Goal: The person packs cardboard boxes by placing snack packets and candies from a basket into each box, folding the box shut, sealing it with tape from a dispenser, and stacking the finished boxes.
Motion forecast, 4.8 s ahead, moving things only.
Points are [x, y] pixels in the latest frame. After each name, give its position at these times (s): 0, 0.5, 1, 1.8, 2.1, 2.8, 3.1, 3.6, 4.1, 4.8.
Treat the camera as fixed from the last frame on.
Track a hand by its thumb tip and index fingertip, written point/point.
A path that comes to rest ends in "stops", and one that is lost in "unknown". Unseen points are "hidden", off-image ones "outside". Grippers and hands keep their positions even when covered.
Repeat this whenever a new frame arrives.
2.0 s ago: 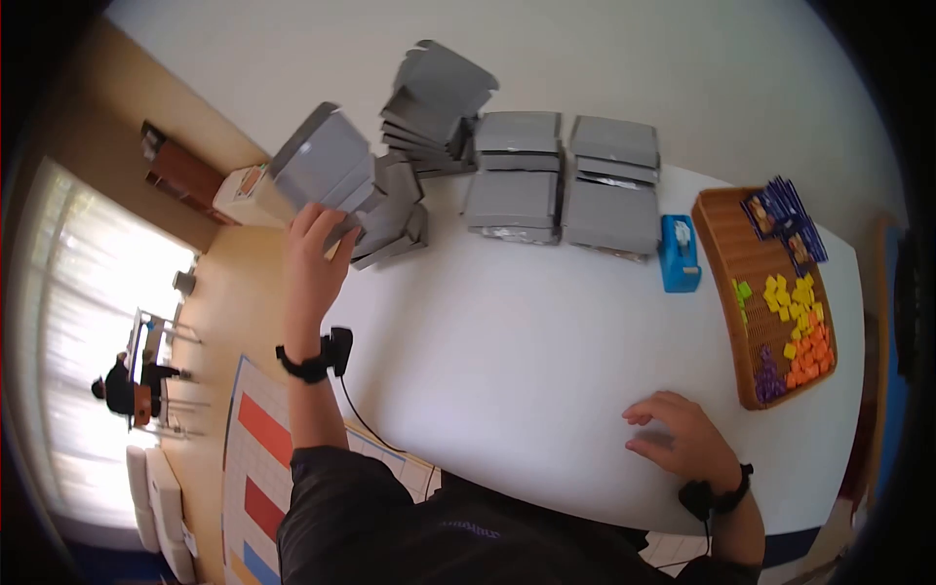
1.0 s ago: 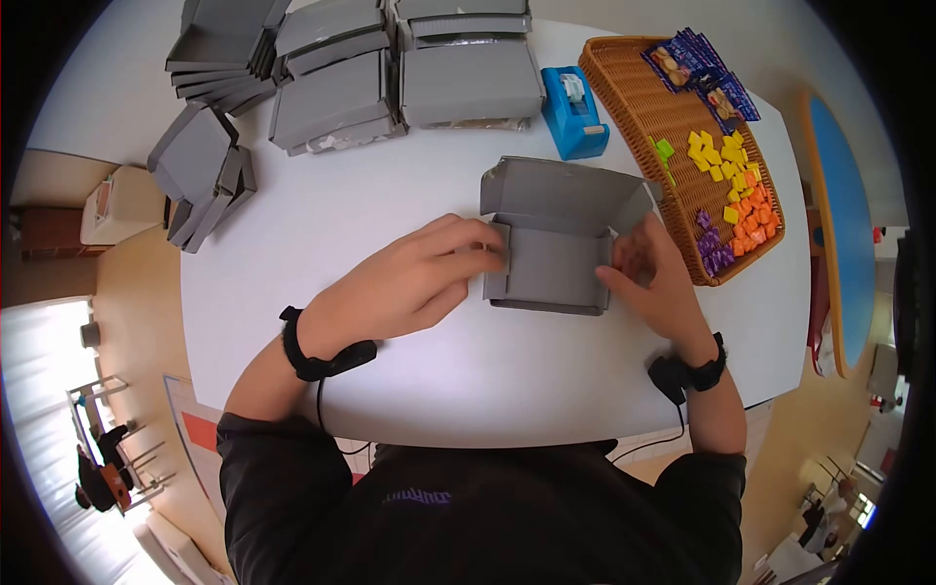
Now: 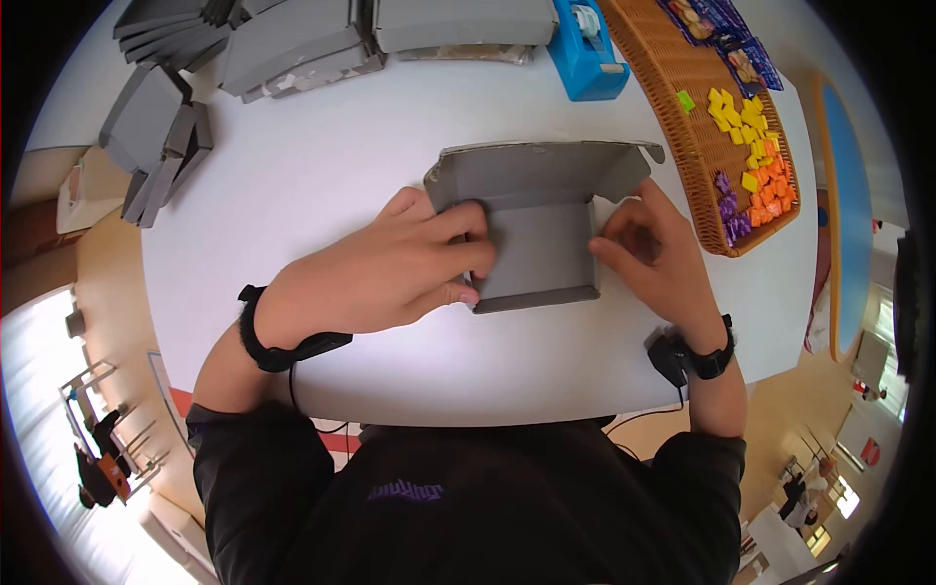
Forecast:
gray cardboard box: [537, 224] [526, 219] [537, 224] [510, 195] [514, 203] [509, 179] [523, 186] [536, 201] [533, 217] [527, 213]
blue snack packet: [749, 66] [749, 66] [749, 66] [761, 49] [539, 228] [504, 224] [491, 231] [510, 240] stops
left hand: [459, 300]/[470, 279] [353, 228]/[361, 128] [483, 228]/[497, 136] [468, 154]/[498, 138] [485, 163]/[519, 144] [480, 155]/[511, 143] [473, 149]/[502, 143] [477, 157]/[505, 143] [489, 169]/[519, 151] [491, 171]/[525, 150]
right hand: [593, 246]/[614, 196] [606, 240]/[613, 201] [716, 168]/[714, 149] [794, 67]/[795, 57] [584, 235]/[581, 209] [516, 249]/[495, 180] [525, 247]/[487, 197] [733, 138]/[726, 115] [745, 139]/[744, 115] [600, 246]/[577, 225]

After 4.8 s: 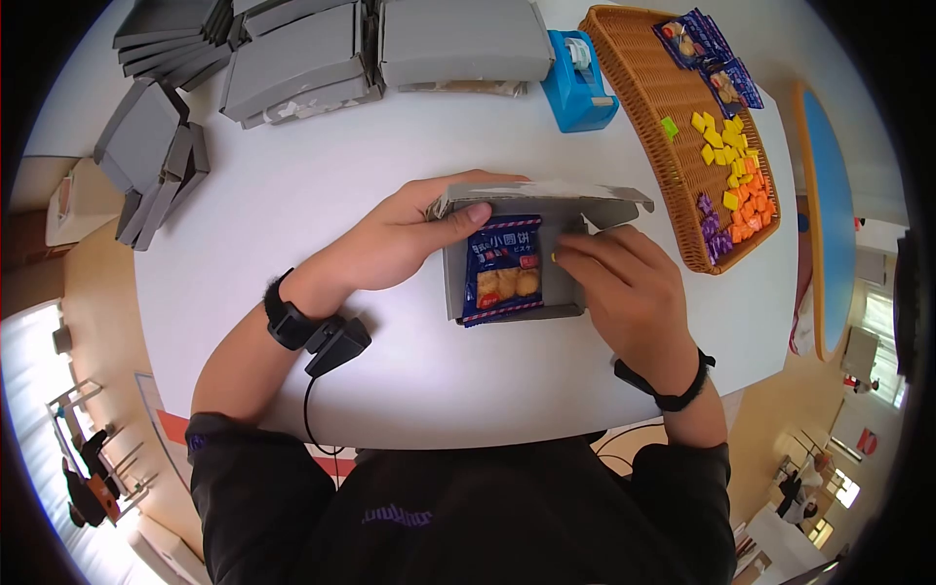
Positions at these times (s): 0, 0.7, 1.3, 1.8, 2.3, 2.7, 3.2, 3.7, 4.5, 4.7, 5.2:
yellow candy: [554, 257] [557, 256] [561, 233] stops
green candy: hidden hidden hidden hidden hidden hidden hidden [563, 305] [565, 262] stops
left hand: [491, 207]/[522, 184] [491, 215]/[522, 190] [489, 213]/[520, 187] [483, 206]/[504, 188] stops
right hand: [591, 273]/[571, 255] [583, 283]/[569, 272] [577, 286]/[576, 242] [592, 273]/[606, 262] [698, 191]/[689, 164] [693, 195]/[684, 160] [696, 184]/[683, 157] [592, 322]/[583, 302] [570, 294]/[571, 284] [569, 300]/[574, 290] [737, 211]/[742, 200]

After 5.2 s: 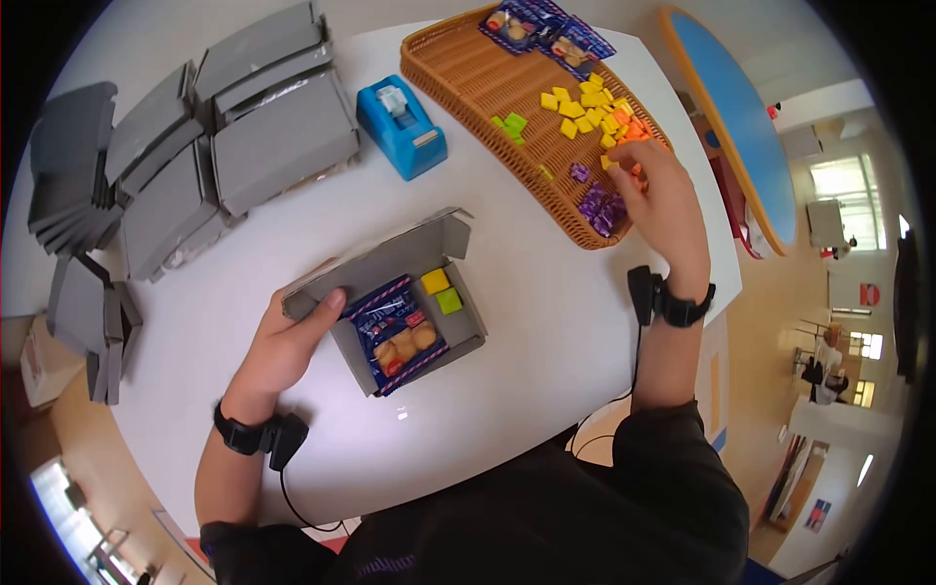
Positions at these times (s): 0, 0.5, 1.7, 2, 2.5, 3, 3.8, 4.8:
purple candy: [579, 173] [577, 170] [485, 281] [457, 314] [458, 326] stops
right hand: [611, 173]/[613, 160] [592, 167]/[592, 151] [467, 346]/[453, 339] [483, 333]/[453, 330] [642, 154]/[640, 137] [648, 151]/[651, 138] [459, 312]/[448, 308] [459, 339]/[466, 328]

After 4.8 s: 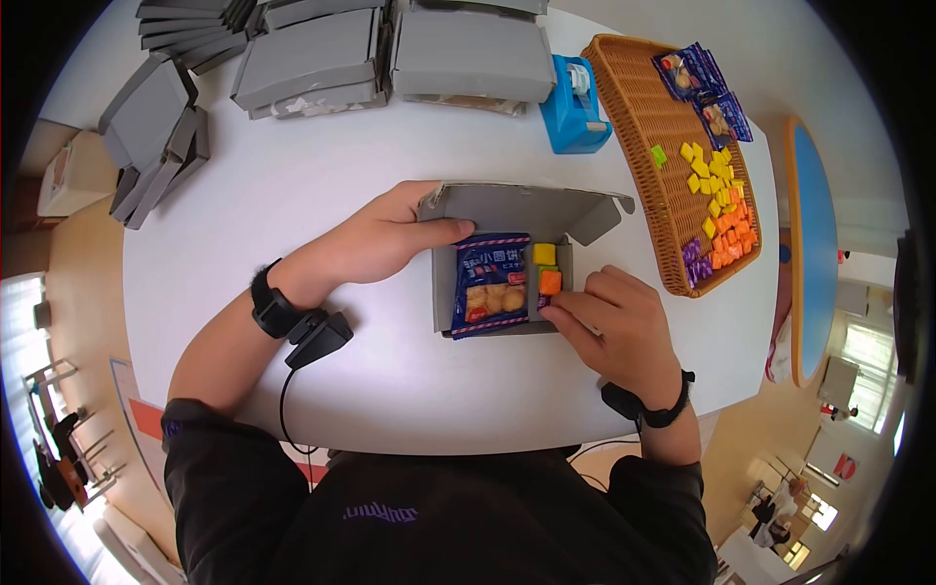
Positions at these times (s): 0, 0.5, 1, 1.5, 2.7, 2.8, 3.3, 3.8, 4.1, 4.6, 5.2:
gray cardboard box: [509, 257] [505, 259] [516, 276] [509, 296] [503, 295] [499, 298] [555, 276] hidden hidden hidden hidden
left hand: [468, 228]/[493, 206] [420, 233]/[469, 169] [445, 278]/[480, 231] [432, 304]/[477, 277] [448, 343]/[491, 277] [443, 335]/[491, 278] [456, 358]/[536, 252] unknown
right hand: [551, 315]/[565, 308] [625, 252]/[641, 237] [612, 266]/[607, 225] [600, 298]/[573, 283] [565, 333]/[562, 276] [563, 340]/[559, 268] [609, 354]/[627, 234] unknown

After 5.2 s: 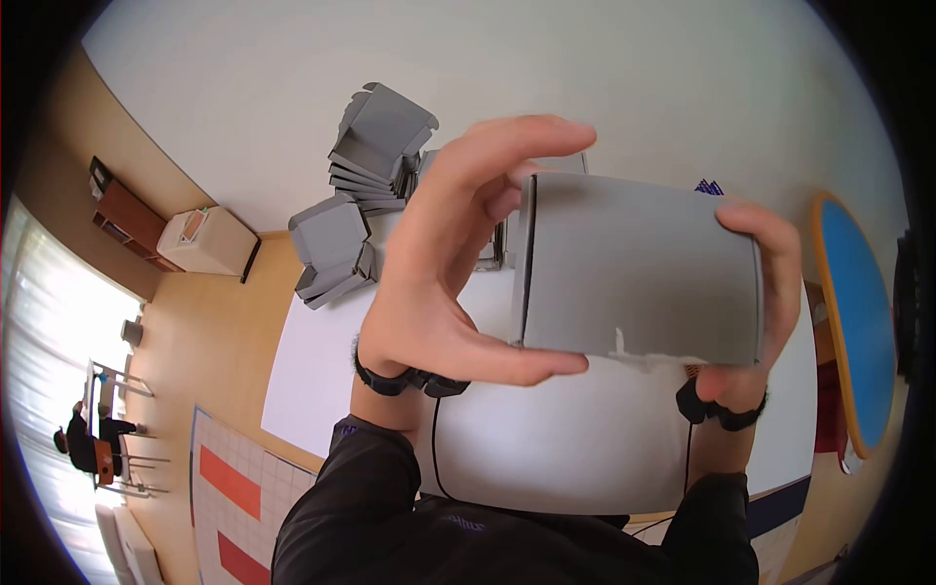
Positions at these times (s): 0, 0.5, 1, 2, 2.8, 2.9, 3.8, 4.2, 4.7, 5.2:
gray cardboard box: [638, 271] [506, 232] [453, 226] stops
gray cardboard box: [332, 249] [332, 249] [332, 249] [315, 232] [566, 378] [563, 376] [576, 366] [581, 376] stops
left hand: [570, 368]/[565, 140] [481, 273]/[511, 187] [432, 249]/[440, 197] [306, 281]/[293, 270] [551, 454]/[558, 441] [552, 445]/[554, 423] [545, 347]/[534, 288] [541, 363]/[552, 352] [541, 367]/[559, 347] [540, 374]/[556, 352]
right hand: [689, 405]/[740, 205] [582, 320]/[590, 212] [602, 344]/[594, 268] [577, 403]/[563, 325] [600, 393]/[608, 381] [598, 384]/[607, 374] [616, 387]/[639, 360] [616, 379]/[640, 358] [645, 424]/[649, 411] [697, 322]/[703, 308]

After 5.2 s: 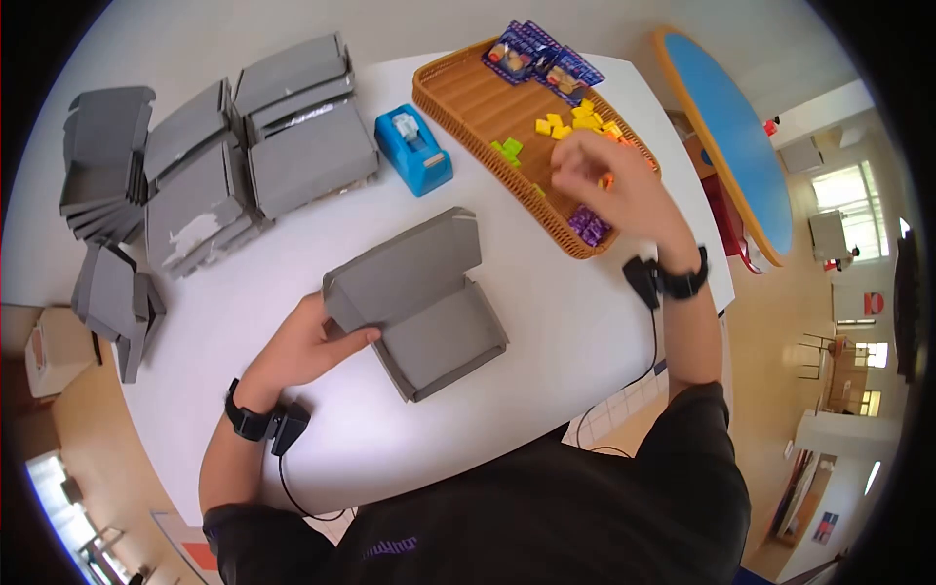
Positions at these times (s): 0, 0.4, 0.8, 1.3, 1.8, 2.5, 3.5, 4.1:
gray cardboard box: [420, 307] [419, 306] [419, 310] [408, 325] [417, 316] [430, 319] stops
blue snack packet: [567, 76] [567, 76] [553, 134] [519, 254] [439, 365] [427, 360] stops
yellow candy: hidden hidden hidden hidden hidden hidden [453, 331] [478, 324]
left hand: [375, 335]/[383, 297] [373, 336]/[382, 300] [376, 340]/[383, 294] [374, 361]/[385, 301] stops
right hand: [559, 190]/[561, 170] [556, 142]/[546, 115] [524, 50]/[532, 36] [528, 232]/[518, 217] [432, 356]/[424, 324] [462, 344]/[460, 314] [501, 371]/[470, 348] [509, 286]/[511, 271]

